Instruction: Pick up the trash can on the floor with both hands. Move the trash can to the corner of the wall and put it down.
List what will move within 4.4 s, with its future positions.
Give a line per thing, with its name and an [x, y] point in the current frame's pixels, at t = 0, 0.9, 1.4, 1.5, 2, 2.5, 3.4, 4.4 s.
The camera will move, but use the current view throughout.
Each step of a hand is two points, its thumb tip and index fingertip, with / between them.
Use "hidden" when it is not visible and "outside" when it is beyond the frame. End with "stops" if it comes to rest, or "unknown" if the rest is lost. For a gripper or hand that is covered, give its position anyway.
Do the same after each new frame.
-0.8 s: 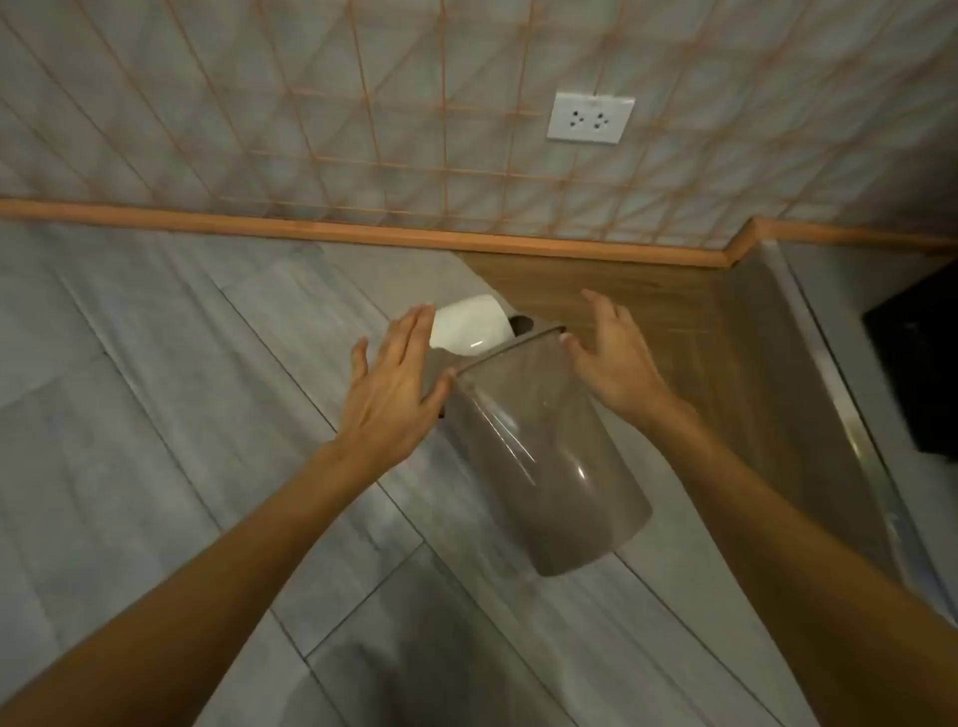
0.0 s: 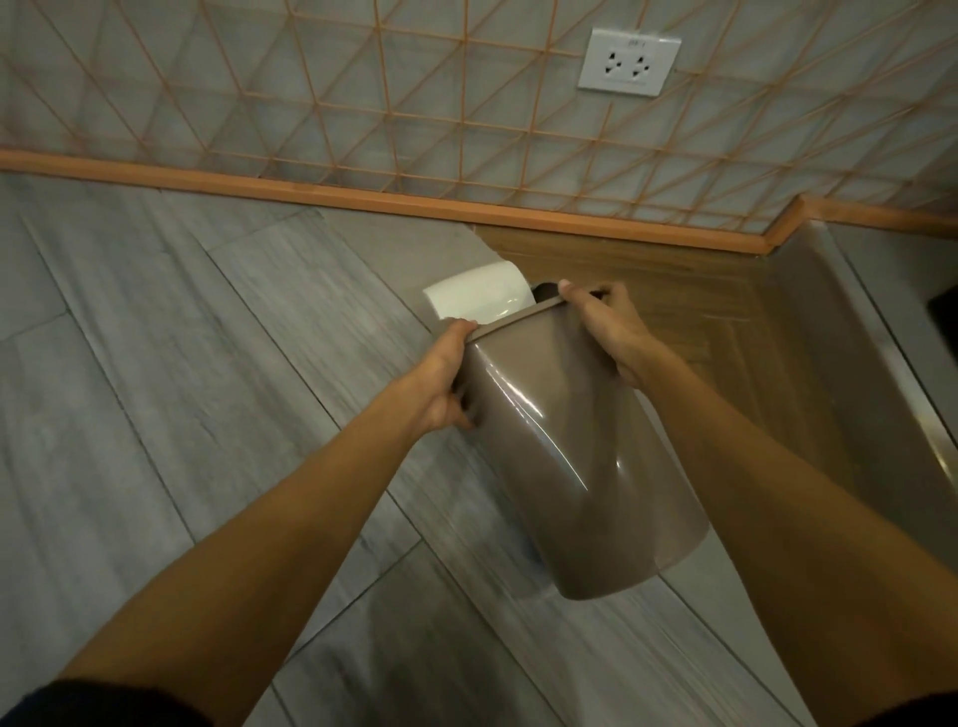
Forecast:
taupe trash can with white swing lid: [566, 432] [569, 361] [568, 386] [571, 384] [576, 378] [538, 297] [501, 169] [494, 154]
left hand: [486, 322]/[488, 351] [538, 365]/[468, 268] [495, 436]/[449, 326] [496, 437]/[450, 330] [563, 483]/[435, 338] [525, 361]/[438, 248] [495, 182]/[438, 112] [487, 154]/[407, 82]
right hand: [562, 277]/[584, 288] [652, 389]/[702, 356] [622, 492]/[687, 408] [627, 493]/[676, 415] [598, 495]/[717, 351] [563, 365]/[667, 242] [517, 179]/[593, 83] [503, 148]/[575, 35]

